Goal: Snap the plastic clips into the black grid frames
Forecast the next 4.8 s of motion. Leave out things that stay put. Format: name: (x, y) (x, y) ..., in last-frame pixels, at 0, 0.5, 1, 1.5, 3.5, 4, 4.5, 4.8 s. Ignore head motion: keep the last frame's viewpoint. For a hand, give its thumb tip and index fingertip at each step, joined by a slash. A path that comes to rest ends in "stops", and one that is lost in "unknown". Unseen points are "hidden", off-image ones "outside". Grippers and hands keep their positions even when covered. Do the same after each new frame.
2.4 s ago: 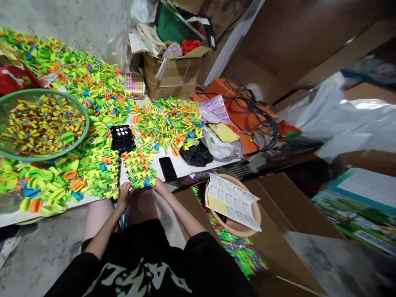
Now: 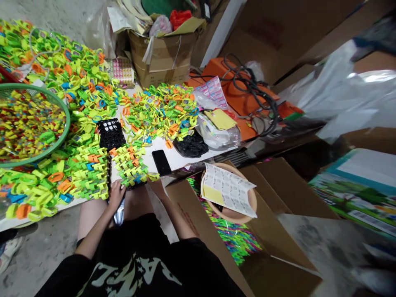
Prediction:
black grid frame filled with clips: (130, 165) (129, 165) (130, 165) (131, 165) (139, 163) stops
green plastic clip: hidden hidden hidden hidden (165, 192) (156, 190) (149, 188) (146, 187)
left hand: (124, 186)/(124, 183) (124, 185)/(124, 183) (124, 186)/(125, 183) (124, 185)/(125, 183) (139, 188)/(136, 181) stops

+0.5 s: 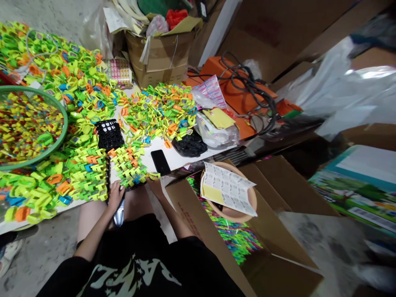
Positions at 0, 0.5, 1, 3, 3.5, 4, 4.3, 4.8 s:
black grid frame filled with clips: (128, 166) (129, 166) (130, 166) (137, 164) (137, 165) (137, 165) (137, 166) (130, 166)
green plastic clip: hidden hidden hidden (164, 193) (155, 190) (149, 188) (145, 187) (129, 185)
left hand: (123, 186)/(124, 184) (124, 187)/(124, 184) (124, 186)/(124, 184) (139, 189)/(135, 181) (137, 190)/(136, 182) (137, 190)/(136, 182) (137, 189)/(136, 182) (127, 190)/(126, 182)

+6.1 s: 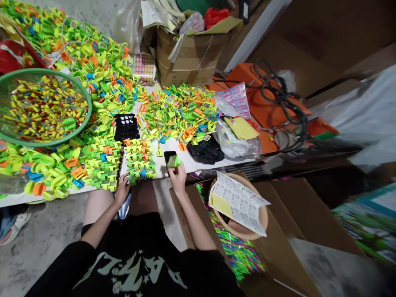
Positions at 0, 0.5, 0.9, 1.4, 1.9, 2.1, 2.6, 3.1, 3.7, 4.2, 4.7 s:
green plastic clip: (174, 162) (143, 185) (143, 182) (140, 182) (138, 181) hidden hidden hidden hidden hidden hidden
small silvery packet: (124, 208) (124, 208) (124, 208) (124, 208) (124, 208) (123, 211) (117, 216) (116, 219) (119, 217) (124, 215) (125, 210)
left hand: (130, 183)/(132, 178) (130, 183)/(132, 178) (130, 184)/(132, 177) (131, 184)/(132, 179) (131, 185)/(130, 184) (128, 187)/(129, 195) (119, 190)/(124, 200) (116, 193)/(122, 200) (120, 190)/(126, 196) (128, 203)/(128, 209) (127, 195)/(126, 204)
right hand: (169, 166)/(168, 164) (139, 185)/(137, 180) (138, 183)/(137, 178) (136, 183)/(134, 178) (139, 185)/(138, 180) (137, 195)/(135, 192) (128, 201)/(120, 194) (124, 205)/(116, 199) (129, 201)/(120, 193) (165, 149)/(160, 143) (162, 148)/(160, 148)

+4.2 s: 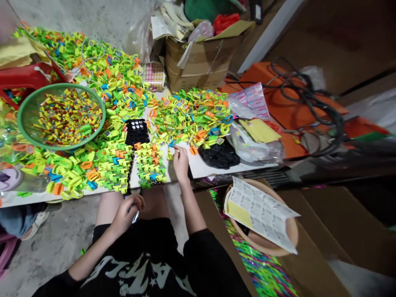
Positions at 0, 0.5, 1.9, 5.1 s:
yellow plastic clip: (170, 153) (170, 153) (151, 193) (156, 181)
left hand: (139, 203)/(139, 210) (138, 197)/(136, 205) (149, 188)/(148, 182) (157, 187)/(155, 178)
right hand: (175, 152)/(170, 147) (173, 152)/(170, 152) (150, 189)/(147, 182) (180, 162)/(179, 164)

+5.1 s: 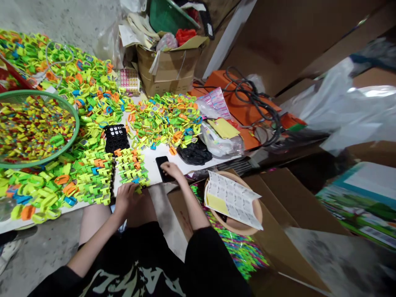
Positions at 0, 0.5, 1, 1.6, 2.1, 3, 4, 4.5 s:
yellow plastic clip: hidden hidden (171, 139) (155, 195) (149, 194) (144, 191) hidden hidden

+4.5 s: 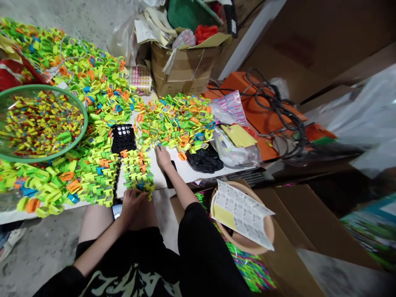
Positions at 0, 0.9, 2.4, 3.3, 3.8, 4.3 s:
black grid frame filled with clips: (137, 172) (137, 177) (138, 172) (140, 176) (149, 186) (125, 172)
blue plastic clip: (159, 145) (152, 161) (158, 196) (154, 199) (157, 217) (137, 214)
left hand: (147, 197)/(147, 194) (148, 202)/(147, 198) (148, 199)/(146, 191) (135, 201)/(133, 192) (136, 205)/(135, 197) (112, 200)/(103, 182)
right hand: (159, 154)/(154, 149) (158, 161)/(156, 160) (152, 193)/(148, 193) (152, 195)/(150, 193) (152, 198)/(150, 196) unknown

